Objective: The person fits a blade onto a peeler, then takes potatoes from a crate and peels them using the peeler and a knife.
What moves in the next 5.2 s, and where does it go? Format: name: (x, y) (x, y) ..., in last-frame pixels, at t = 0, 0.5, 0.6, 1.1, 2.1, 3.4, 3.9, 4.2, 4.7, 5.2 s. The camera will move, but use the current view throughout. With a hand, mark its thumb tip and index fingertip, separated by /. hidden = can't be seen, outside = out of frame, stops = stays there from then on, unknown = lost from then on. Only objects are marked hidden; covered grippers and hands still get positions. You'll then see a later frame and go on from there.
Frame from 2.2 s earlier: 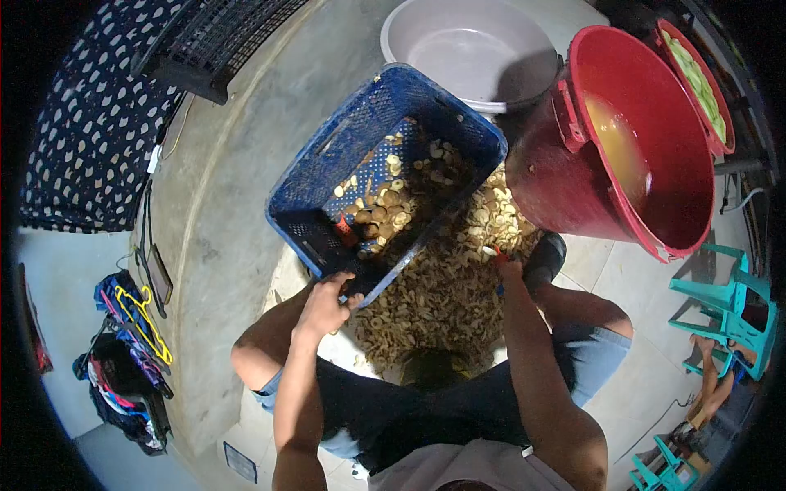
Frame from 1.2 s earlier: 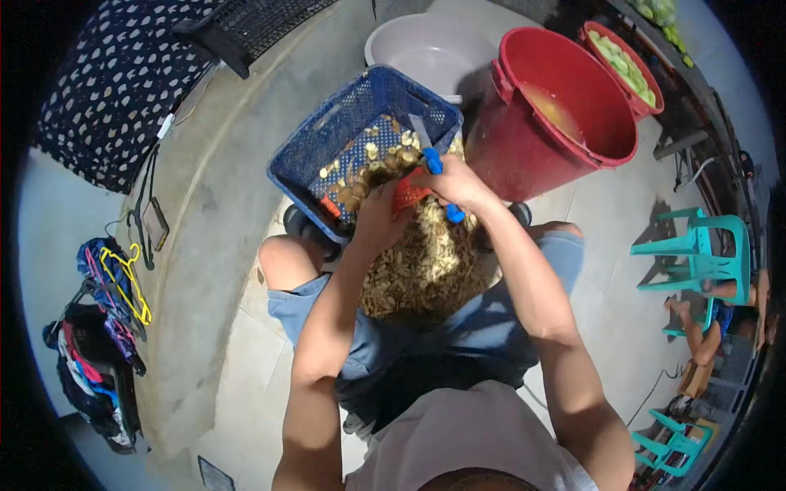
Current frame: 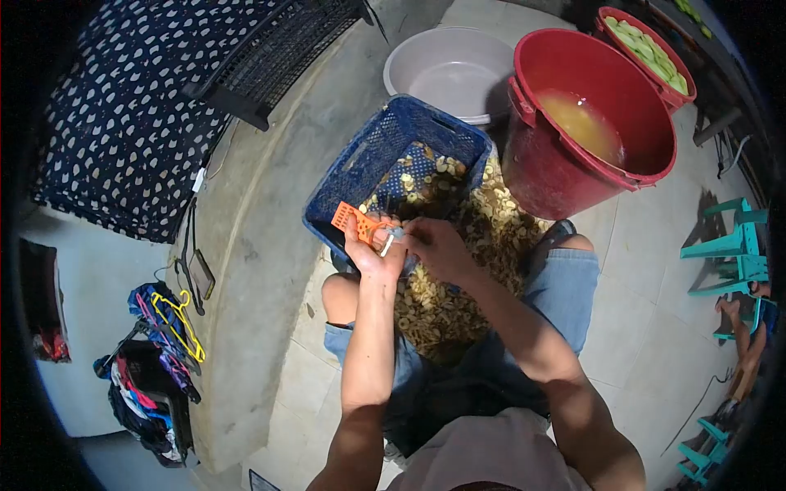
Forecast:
orange peeler with grater handle: (362, 226) (354, 233) stops
blue-handled knife: (404, 234) (403, 237) (404, 236) (428, 247) stops
left hand: (348, 216)/(371, 218) (336, 226)/(366, 227) (332, 230)/(362, 227) (334, 230)/(362, 227) (330, 233)/(359, 229) (331, 234)/(361, 232) (331, 234)/(361, 233) (330, 234)/(360, 232) (331, 235)/(360, 234) (336, 226)/(359, 225)

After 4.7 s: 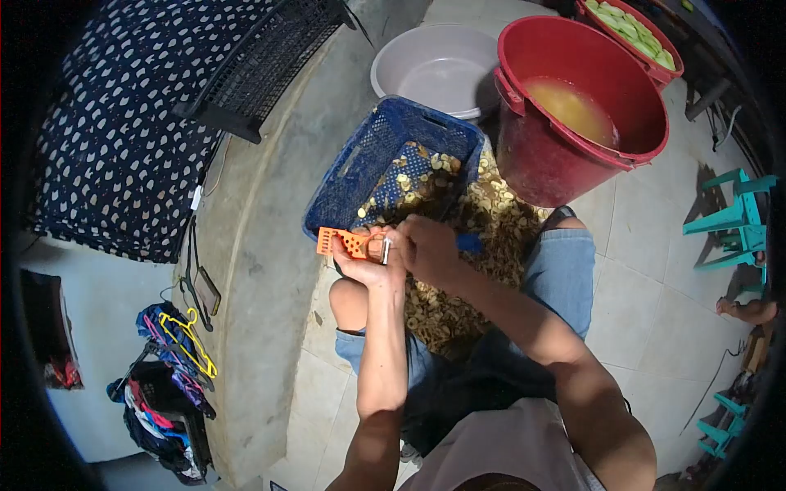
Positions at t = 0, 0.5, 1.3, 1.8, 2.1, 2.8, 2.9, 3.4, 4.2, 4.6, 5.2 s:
blue-handled knife: (429, 243) (428, 243) (428, 247) (427, 246) (425, 254) (426, 252) (427, 242) (425, 255) (424, 257) (422, 260) (427, 241)
left hand: (330, 241)/(359, 237) (335, 232)/(357, 229) (342, 240)/(349, 208) (343, 243)/(351, 219) (345, 244)/(350, 223) (346, 246)/(353, 225) (346, 246)/(352, 225) (346, 246)/(352, 224) (345, 248)/(351, 229) stops
right hand: (393, 235)/(403, 240) (397, 237)/(402, 236) (396, 231)/(409, 240) (395, 235)/(402, 237) (390, 239)/(401, 242) (388, 248)/(398, 246) (391, 238)/(401, 237) (389, 251)/(396, 247) (388, 256)/(397, 252) (387, 253)/(396, 250) (390, 247)/(396, 239)

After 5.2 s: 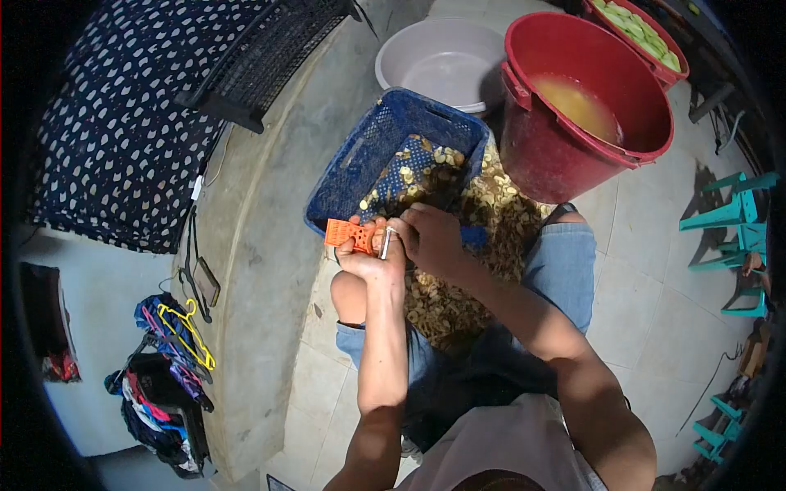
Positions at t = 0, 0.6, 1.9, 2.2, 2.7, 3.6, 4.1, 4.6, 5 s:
orange peeler with grater handle: (357, 236) (358, 234) (350, 237) (350, 238) (348, 237) (349, 237) (350, 236) (339, 239) (337, 238)
blue-handled knife: (432, 232) (433, 239) (431, 247) (431, 244) (434, 238) (435, 235) (429, 254) (491, 209) (483, 200)
left hand: (348, 240)/(354, 222) (343, 225)/(348, 216) (340, 238)/(347, 214) (339, 240)/(348, 217) (340, 240)/(347, 216) (340, 239)/(346, 218) (339, 240)/(346, 217) (331, 245)/(336, 219) (328, 244)/(336, 217)
right hand: (394, 237)/(401, 229) (399, 229)/(404, 226) (394, 239)/(404, 243) (395, 236)/(401, 237) (392, 236)/(399, 236) (398, 227)/(405, 229) (391, 242)/(403, 244) (445, 186)/(456, 195) (461, 194)/(474, 199)

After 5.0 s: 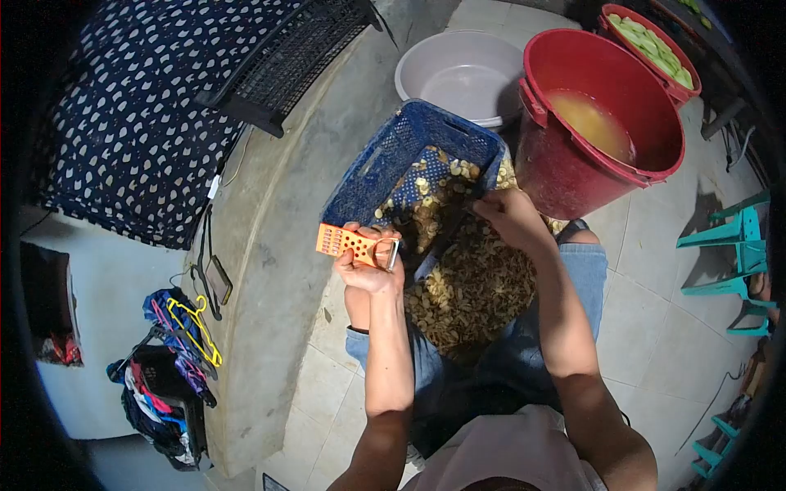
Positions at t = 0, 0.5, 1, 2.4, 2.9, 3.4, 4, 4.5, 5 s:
orange peeler with grater handle: (355, 245) (353, 245) (363, 238) (360, 244) (360, 246) (360, 245) (360, 246) (360, 241) (525, 229)
blue-handled knife: (497, 215) (490, 219) (431, 254) (448, 246) (448, 249) (445, 255) (444, 262) (527, 200) (555, 185)
left hand: (346, 251)/(355, 225) (345, 249)/(354, 224) (349, 239)/(359, 207) (352, 245)/(358, 222) (349, 246)/(357, 221) (350, 245)/(357, 223) (350, 246)/(356, 225) (348, 235)/(360, 220) (525, 240)/(528, 240)
right hand: (476, 208)/(488, 213) (487, 217)/(501, 221) (429, 255)/(427, 250) (414, 240)/(419, 240) (411, 243)/(415, 244) (409, 249)/(414, 252) (407, 254)/(414, 254) (524, 201)/(537, 207) (535, 205)/(539, 189)

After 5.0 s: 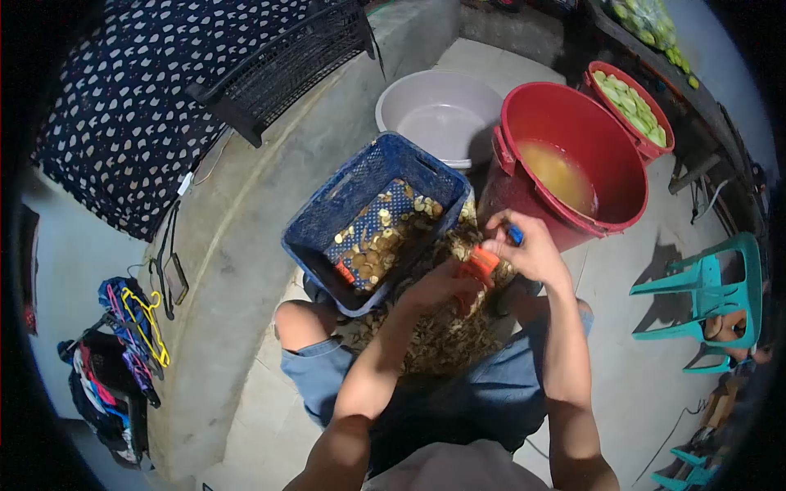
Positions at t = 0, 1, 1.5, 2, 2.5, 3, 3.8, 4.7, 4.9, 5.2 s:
orange peeler with grater handle: (479, 269) (482, 246) (481, 242) (473, 248) (448, 263) (454, 293) (446, 284) (455, 276) (443, 279) (447, 278)
blue-handled knife: (512, 231) (502, 240) (496, 236) (477, 231) (456, 241) (457, 280) (451, 268) (457, 252) stops
potato: hidden hidden hidden (390, 252) (431, 224) (438, 268) (431, 260) (437, 261) (425, 257) (426, 259)
left hand: (478, 280)/(481, 280) (381, 256)/(378, 256) (382, 260)/(377, 257) (390, 249)/(391, 248) (436, 239)/(420, 210) (448, 288)/(421, 248) (440, 278)/(416, 243) (441, 284)/(423, 248) (431, 277)/(413, 245) (414, 272)/(417, 244)
right hand: (491, 248)/(497, 234) (513, 249)/(495, 234) (505, 243)/(488, 228) (487, 239)/(480, 229) (459, 248)/(464, 238) (466, 281)/(463, 260) (458, 269)/(457, 255) (456, 264)/(460, 247) (451, 264)/(456, 249) (448, 270)/(452, 248)

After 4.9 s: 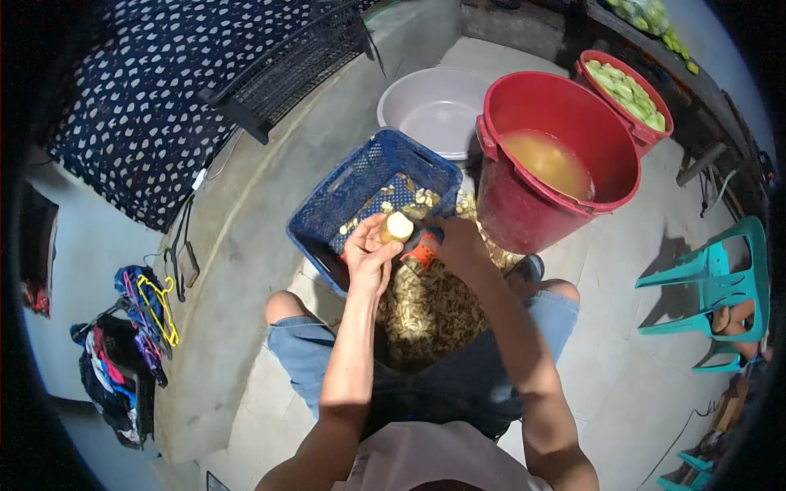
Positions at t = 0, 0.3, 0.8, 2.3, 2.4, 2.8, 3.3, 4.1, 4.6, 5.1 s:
orange peeler with grater handle: (421, 254) (426, 254) (412, 263) (424, 240) (425, 239) (447, 213) (424, 238) (423, 240) (423, 240) (430, 233)
blue-handled knife: (432, 231) (435, 232) (422, 246) (448, 211) (448, 212) (474, 196) (447, 210) (450, 212) (450, 212) (462, 203)
potato: (395, 228) (395, 230) (389, 230) (403, 266) (402, 267) (396, 264) (403, 267) (393, 261) stops
left hand: (401, 246)/(385, 218) (382, 240)/(388, 216) (385, 241)/(384, 217) (402, 281)/(400, 253) (405, 282)/(402, 254) (397, 271)/(394, 249) (401, 281)/(398, 253) (388, 269)/(385, 244) stops
right hand: (428, 239)/(434, 227) (426, 246)/(431, 226) (417, 254)/(421, 235) (419, 246)/(431, 218) (422, 244)/(434, 217) (444, 213)/(459, 198) (425, 241)/(431, 217) (430, 233)/(437, 213) stops

